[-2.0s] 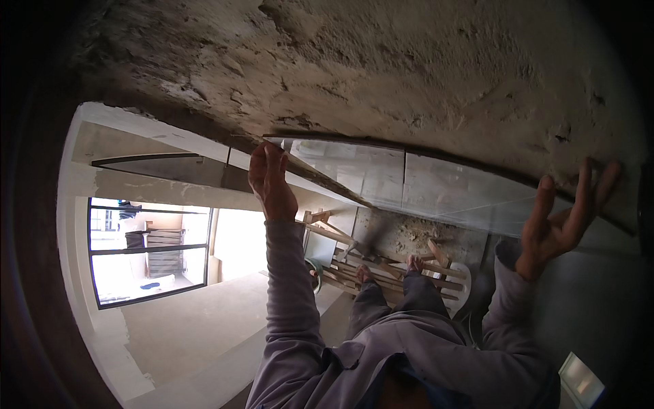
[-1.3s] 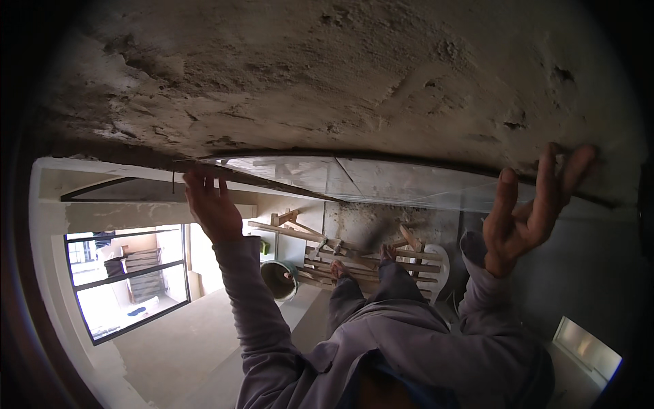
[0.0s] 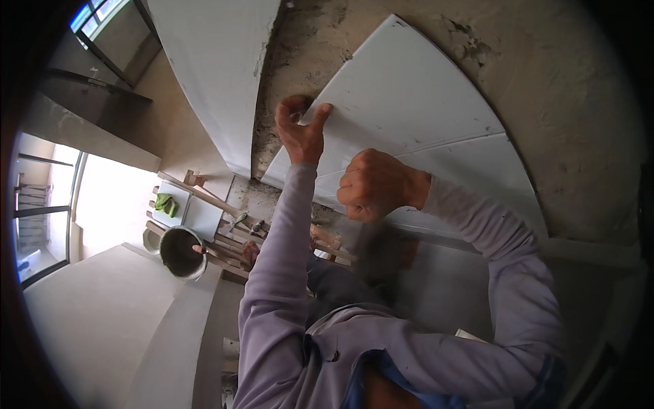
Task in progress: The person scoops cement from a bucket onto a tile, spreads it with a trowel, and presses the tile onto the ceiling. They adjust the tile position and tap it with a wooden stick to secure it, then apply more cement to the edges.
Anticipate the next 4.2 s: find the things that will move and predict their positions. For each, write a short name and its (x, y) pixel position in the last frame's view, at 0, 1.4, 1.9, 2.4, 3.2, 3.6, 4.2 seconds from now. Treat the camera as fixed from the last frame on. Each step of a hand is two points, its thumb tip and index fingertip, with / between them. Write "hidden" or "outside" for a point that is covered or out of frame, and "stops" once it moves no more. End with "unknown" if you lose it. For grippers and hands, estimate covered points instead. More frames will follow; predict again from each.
left hand: (329, 106)/(304, 99) (440, 129)/(454, 94) (463, 111)/(466, 105) (369, 85)/(322, 55) (359, 99)/(304, 67) (387, 152)/(337, 120) (331, 98)/(314, 89)
right hand: (357, 201)/(367, 197) (323, 260)/(319, 256) (339, 266)/(336, 261) (369, 216)/(371, 204) (337, 79)/(344, 66) (456, 132)/(445, 102) (511, 139)/(519, 136)

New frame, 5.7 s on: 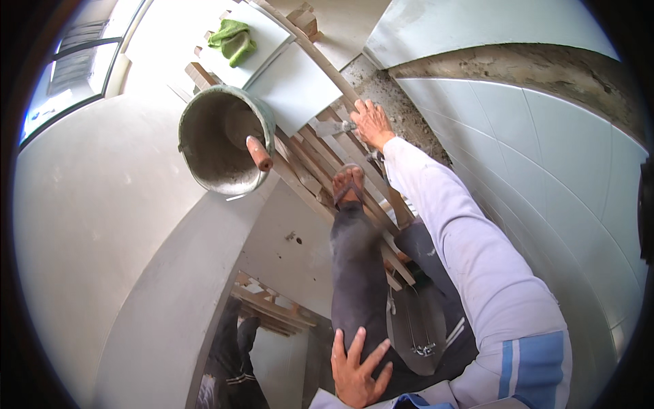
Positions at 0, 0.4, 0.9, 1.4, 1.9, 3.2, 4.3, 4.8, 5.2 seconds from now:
metal putty knife: (337, 128) (499, 243) hidden hidden hidden hidden hidden hidden hidden
left hand: (389, 365)/(388, 342) (458, 333)/(467, 305) unknown
right hand: (358, 123)/(356, 118) (486, 281)/(496, 241) unknown

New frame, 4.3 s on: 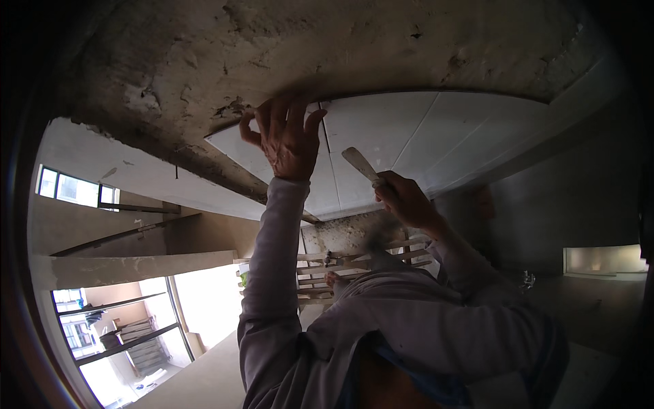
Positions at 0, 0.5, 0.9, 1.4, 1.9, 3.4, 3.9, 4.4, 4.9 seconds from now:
metal putty knife: (370, 174) (356, 90) (345, 90) (341, 89) (376, 41) (372, 240) (366, 244) (412, 198) (509, 190)
thin metal nail: (177, 172) (177, 172) (177, 172) (177, 172) (177, 172) hidden (160, 190) (303, 167) (483, 162)
left hand: (326, 111)/(307, 98) (329, 111)/(297, 103) (332, 108)/(293, 103) (333, 106)/(293, 100) (327, 117)/(286, 104) (170, 168)/(169, 167) (168, 194)/(182, 191) (378, 213)/(382, 217) (484, 174)/(481, 175)
right hand: (376, 187)/(376, 185) (383, 99)/(385, 88) (370, 96)/(375, 83) (368, 91)/(361, 75) (409, 66)/(398, 44) (381, 258)/(381, 249) (373, 257)/(374, 244) (392, 211)/(397, 191) (489, 185)/(499, 172)

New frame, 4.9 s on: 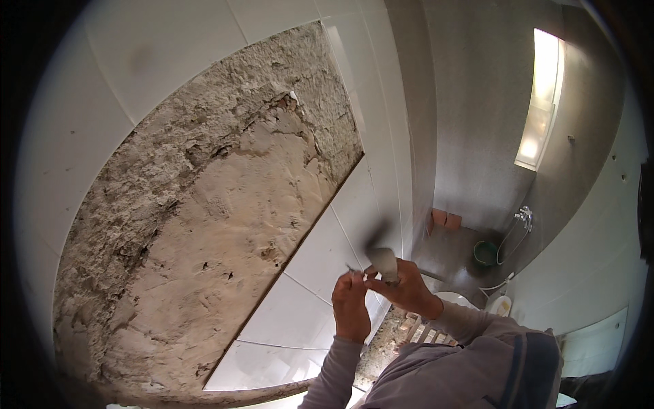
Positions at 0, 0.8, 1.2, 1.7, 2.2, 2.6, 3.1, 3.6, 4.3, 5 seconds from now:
metal putty knife: (386, 267) (334, 58) (313, 62) (319, 66) (350, 120) (371, 364) (381, 366) (372, 396) outside hidden
thin metal nail: (354, 271) (314, 79) hidden hidden hidden hidden hidden hidden hidden hidden
left hand: (363, 276)/(366, 275) (349, 354)/(347, 350) (340, 399)/(344, 402) (318, 394)/(320, 394) outside outside (421, 405)/(424, 401) outside outside outside
right hand: (368, 284)/(367, 266) (328, 76)/(334, 74) (316, 74)/(328, 70) (317, 80)/(319, 77) (343, 77)/(356, 52) (374, 369)/(372, 366) (394, 361)/(390, 359) (383, 390)/(377, 388) (365, 406)/outside outside

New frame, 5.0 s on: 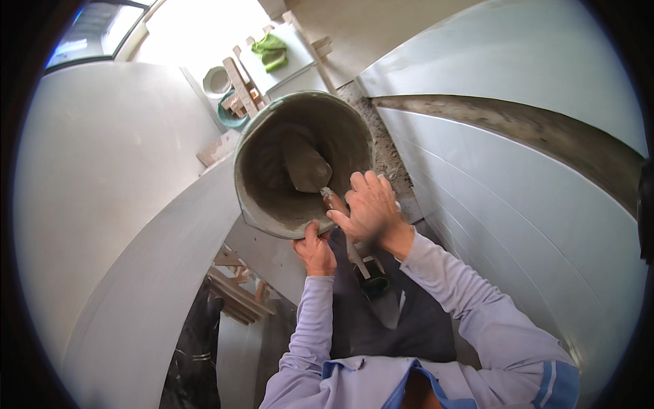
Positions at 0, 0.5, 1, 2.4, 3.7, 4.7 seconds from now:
green cement bucket: (305, 164) (494, 259) (568, 321) (621, 314) (585, 337) (592, 363)
wooden-handled trowel: (324, 190) (572, 330) (577, 342) hidden hidden hidden
left hand: (313, 220)/(304, 214) (384, 331)/(353, 288) (484, 403)/(480, 358) (543, 404)/(565, 365) (485, 360)/(506, 349) (513, 396)/(544, 376)
right hand: (337, 213)/(353, 206) (551, 331)/(563, 314) (563, 324)/(572, 317) (565, 399)/(583, 378) unknown

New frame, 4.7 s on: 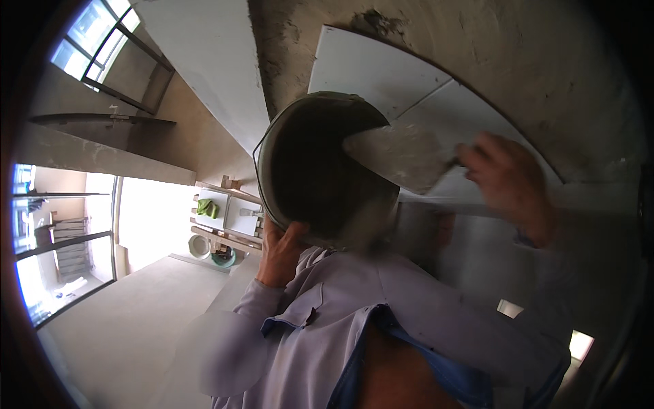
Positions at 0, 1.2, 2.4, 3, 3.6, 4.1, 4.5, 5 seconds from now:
green cement bucket: (327, 171) (328, 165) (338, 156) (341, 162) stops
wooden-handled trowel: (421, 162) (368, 197) (449, 32) (443, 30) (446, 44) (443, 28) (436, 26) (441, 37)
left hand: (306, 229)/(305, 209) (300, 235)/(295, 213) (314, 211)/(314, 199) (313, 214)/(305, 191) (313, 221)/(308, 199) (315, 224)/(310, 208) (310, 217)/(302, 198) (312, 222)/(304, 199)
right hand: (476, 176)/(468, 153) (403, 221)/(396, 199) (505, 89)/(506, 76) (499, 86)/(498, 76) (505, 100)/(502, 79) (500, 81)/(493, 66) (499, 80)/(494, 62) (497, 88)/(495, 71)

